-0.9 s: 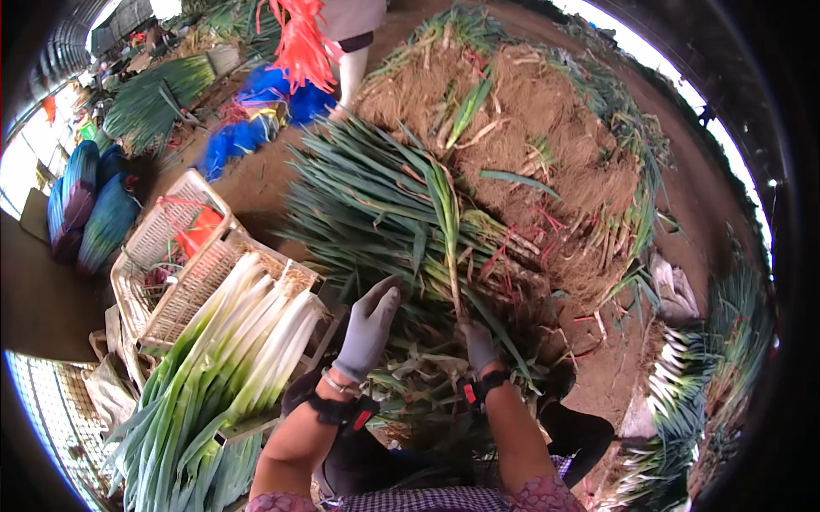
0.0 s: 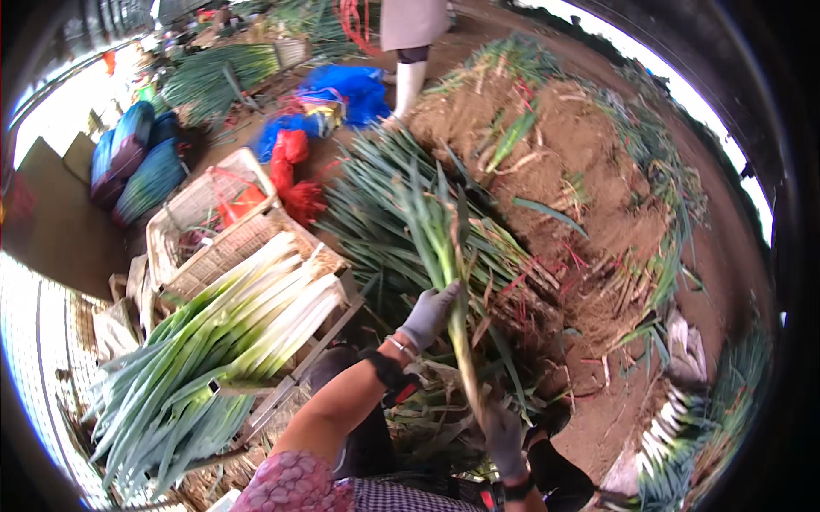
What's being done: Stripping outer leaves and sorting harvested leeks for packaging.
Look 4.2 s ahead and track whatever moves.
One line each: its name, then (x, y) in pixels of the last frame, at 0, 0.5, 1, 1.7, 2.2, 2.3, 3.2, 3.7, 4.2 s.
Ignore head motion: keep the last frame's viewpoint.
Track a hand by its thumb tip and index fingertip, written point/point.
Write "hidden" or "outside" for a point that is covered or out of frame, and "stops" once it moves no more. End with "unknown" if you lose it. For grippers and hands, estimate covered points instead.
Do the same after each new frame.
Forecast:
long leek with green leaves: (450, 294) (439, 266) (375, 249) (440, 273) (459, 286) (468, 293) (419, 281) (397, 286) (416, 287)
left hand: (447, 284)/(451, 287) (447, 285)/(452, 281) (389, 262)/(395, 264) (448, 293)/(444, 286) (456, 301)/(449, 294) (467, 307)/(459, 301) (421, 288)/(418, 283) (401, 269)/(398, 264) (422, 279)/(421, 289)
right hand: (485, 401)/(474, 402) (441, 325)/(431, 319) (440, 346)/(445, 327) (441, 314)/(445, 304) (449, 324)/(455, 307) (460, 334)/(464, 320) (452, 377)/(452, 365) (424, 358)/(446, 330) (457, 341)/(456, 342)

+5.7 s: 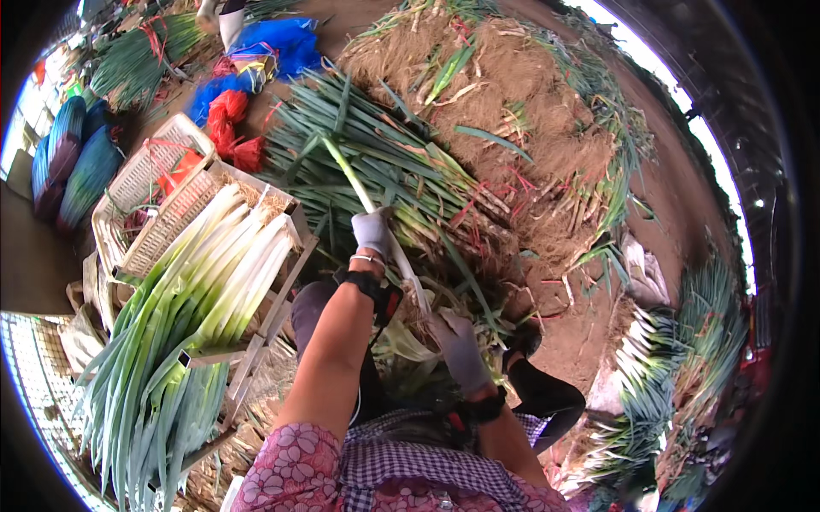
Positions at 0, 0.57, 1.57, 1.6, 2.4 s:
long leek with green leaves: (364, 197) (357, 195) (315, 200) (313, 196) (311, 186)
left hand: (383, 206)/(384, 214) (381, 193)/(383, 201) (326, 182)/(330, 193) (328, 178)/(332, 190) (330, 195)/(333, 203)
right hand: (426, 317)/(423, 320) (468, 359)/(482, 336) (532, 377)/(526, 356) (555, 372)/(548, 355) (472, 201)/(480, 192)

